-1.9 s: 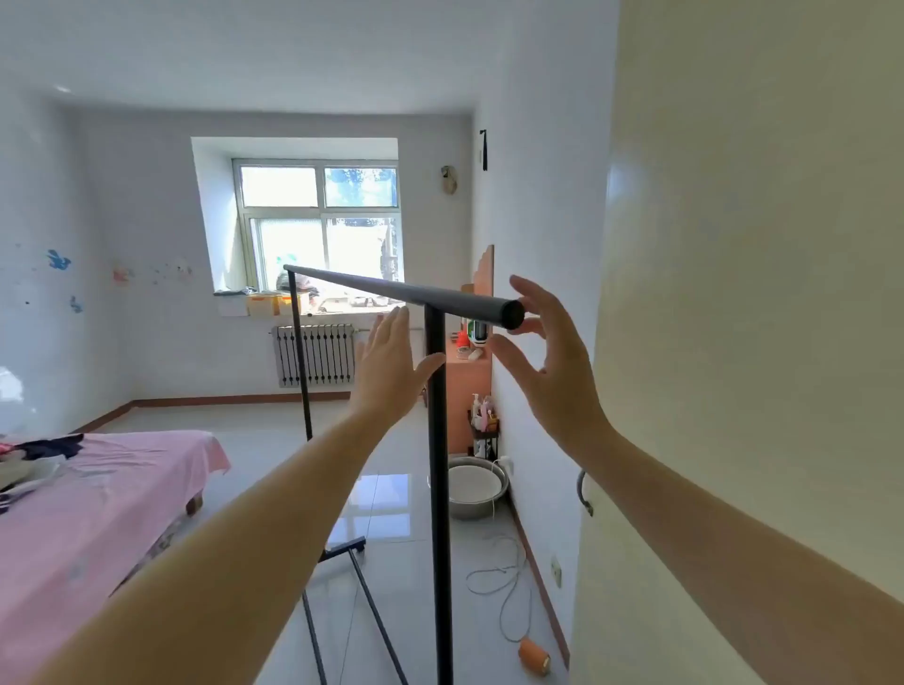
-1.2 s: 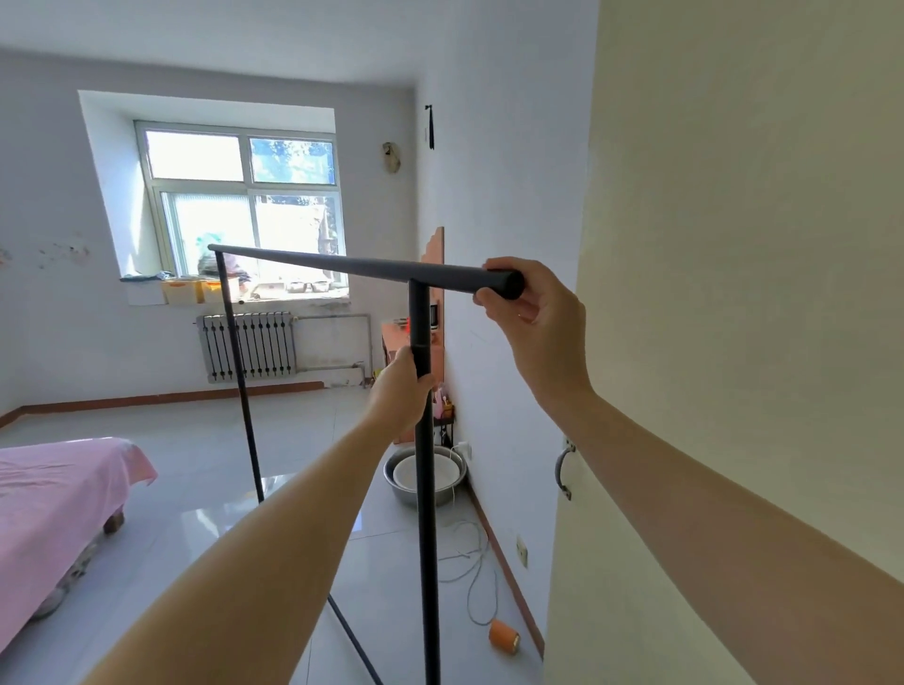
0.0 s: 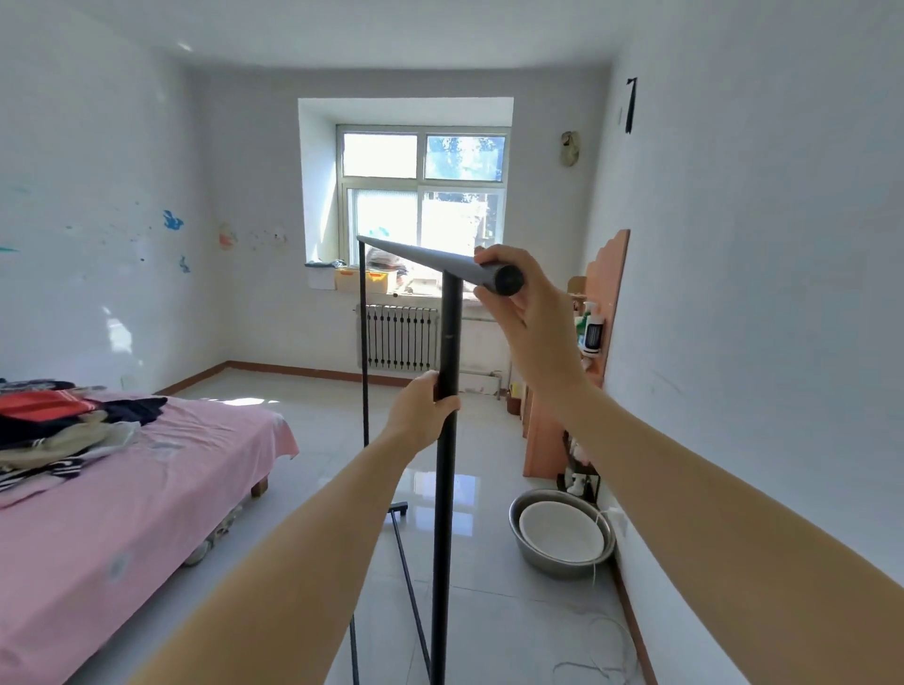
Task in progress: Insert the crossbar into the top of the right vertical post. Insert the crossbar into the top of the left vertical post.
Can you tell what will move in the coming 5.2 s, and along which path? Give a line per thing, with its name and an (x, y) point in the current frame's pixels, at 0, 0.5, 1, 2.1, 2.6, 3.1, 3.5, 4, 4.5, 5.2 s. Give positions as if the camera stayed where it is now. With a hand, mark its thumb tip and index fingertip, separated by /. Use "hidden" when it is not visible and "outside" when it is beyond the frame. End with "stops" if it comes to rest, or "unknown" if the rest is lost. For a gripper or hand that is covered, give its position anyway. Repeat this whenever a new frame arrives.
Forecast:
black metal clothes rack: (403, 253) (378, 242) (397, 241) (394, 237) (394, 236) (377, 234) (367, 233) (371, 233) (364, 232) (361, 232)
left hand: (461, 399)/(456, 389) (453, 348)/(452, 340) (446, 316)/(446, 312) (421, 286)/(421, 284) (411, 279)/(410, 278) (400, 274)/(400, 272) (392, 270)/(391, 269) (376, 260)/(374, 259) (345, 260)/(348, 260) (339, 236)/(339, 240)
right hand: (478, 291)/(486, 263) (466, 266)/(473, 250) (457, 256)/(460, 246) (426, 247)/(429, 240) (415, 244)/(415, 237) (404, 242)/(405, 236) (394, 241)/(395, 235) (381, 239)/(381, 234) (368, 250)/(367, 241) (346, 268)/(343, 268)

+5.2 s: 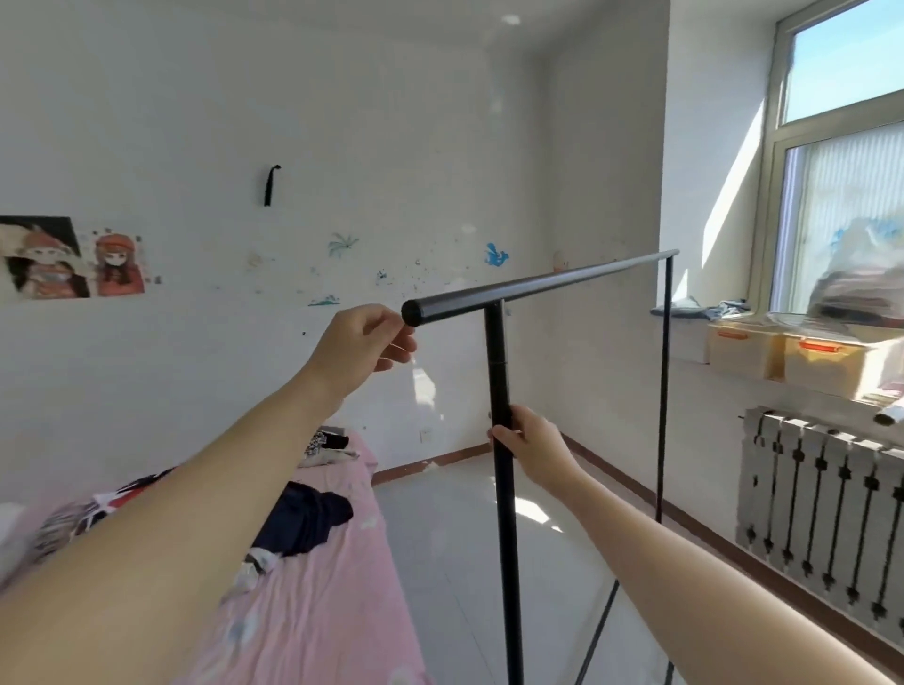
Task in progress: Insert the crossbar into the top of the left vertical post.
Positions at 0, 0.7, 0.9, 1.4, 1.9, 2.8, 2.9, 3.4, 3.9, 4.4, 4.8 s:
black metal clothes rack: (600, 270) (588, 275) (572, 271) (549, 264) (535, 266) (484, 269) (479, 268) (459, 270) (447, 270) (455, 268) (457, 268)
left hand: (399, 313)/(412, 329) (394, 300)/(391, 302) (395, 290)/(393, 295) (387, 284)/(388, 283) (383, 280)/(383, 281) (375, 281)/(360, 279) (373, 281)/(358, 279) (364, 276)/(352, 278) (363, 275)/(354, 275) (369, 274)/(363, 272) (371, 272)/(367, 272)
right hand: (494, 427)/(495, 419) (453, 407)/(453, 402) (454, 394)/(454, 387) (437, 371)/(439, 368) (429, 355)/(430, 354) (403, 337)/(409, 339) (400, 335)/(406, 337) (387, 326)/(392, 330) (384, 317)/(388, 320) (386, 309)/(389, 312) (388, 307)/(391, 310)

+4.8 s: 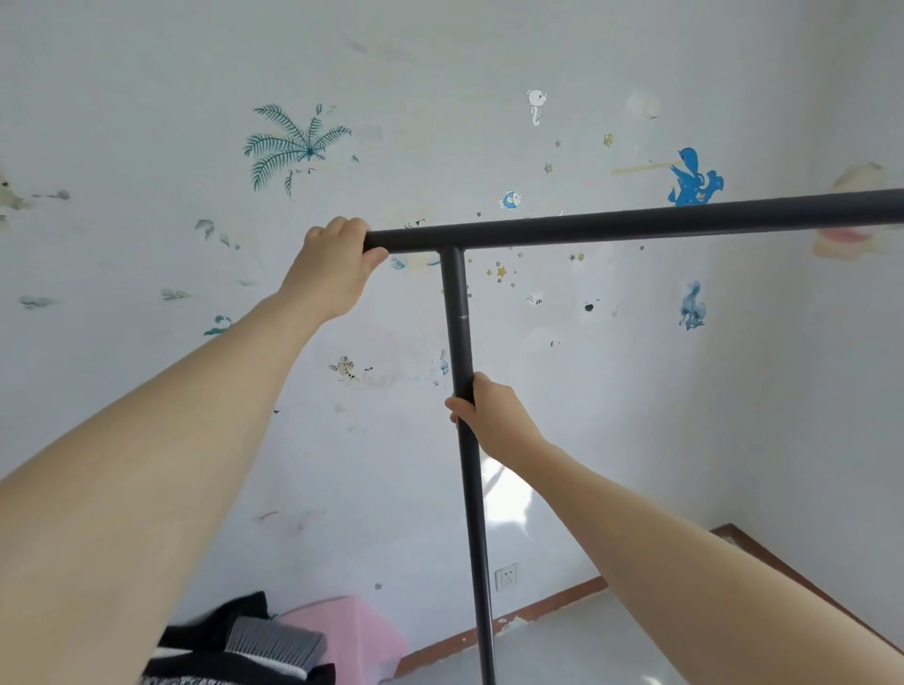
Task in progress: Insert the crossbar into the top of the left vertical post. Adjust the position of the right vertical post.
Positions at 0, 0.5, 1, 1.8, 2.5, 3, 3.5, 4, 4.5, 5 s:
black metal clothes rack: (734, 217) (662, 216) (587, 219) (516, 224) (526, 224) (770, 181) stops
left hand: (377, 245)/(361, 241) (389, 238)/(380, 233) (358, 236)/(354, 234) (287, 259)/(288, 234) (275, 261)/(283, 227) (437, 299)/(454, 284) (734, 423)/(743, 418) outside outside outside
right hand: (452, 397)/(463, 403) (446, 357)/(456, 363) (408, 339)/(417, 345) (342, 338)/(354, 342) (355, 350)/(364, 334) (525, 382)/(522, 371) outside outside outside outside

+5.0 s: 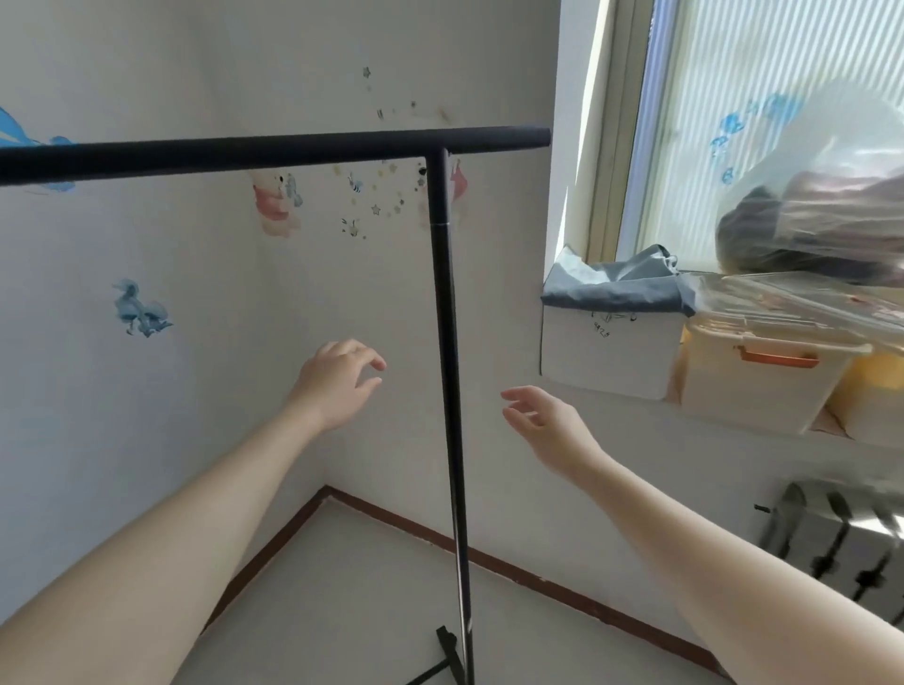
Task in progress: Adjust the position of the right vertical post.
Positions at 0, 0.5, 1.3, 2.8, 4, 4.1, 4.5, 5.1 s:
black metal clothes rack: (155, 155) (123, 158) (227, 126) (109, 146) (54, 157) (41, 158) (15, 163) (32, 164)
left hand: (377, 376)/(380, 368) (338, 393)/(341, 387) (368, 172)/(342, 112) (311, 149)/(277, 154) (212, 154)/(191, 160) (208, 155)/(188, 160) (179, 157)/(158, 162) (169, 156)/(149, 161)
right hand: (510, 408)/(502, 394) (440, 377)/(442, 365) (449, 310)/(436, 285) (384, 278)/(388, 267) (281, 250)/(280, 241) (275, 249)/(274, 240) (248, 247)/(247, 239) (238, 242)/(234, 235)

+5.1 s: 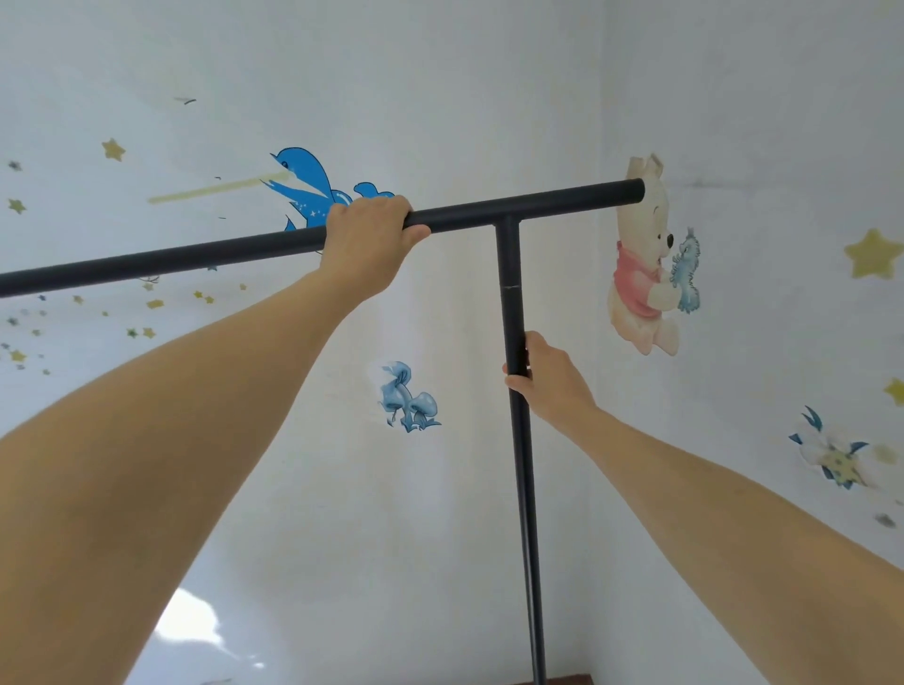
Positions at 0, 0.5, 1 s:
black metal clothes rack: (169, 261) (211, 250) (220, 251)
left hand: (423, 216)/(398, 224) (455, 208)/(434, 218) (457, 208)/(436, 214)
right hand: (512, 374)/(515, 356) (535, 362)/(540, 346) (537, 362)/(540, 342)

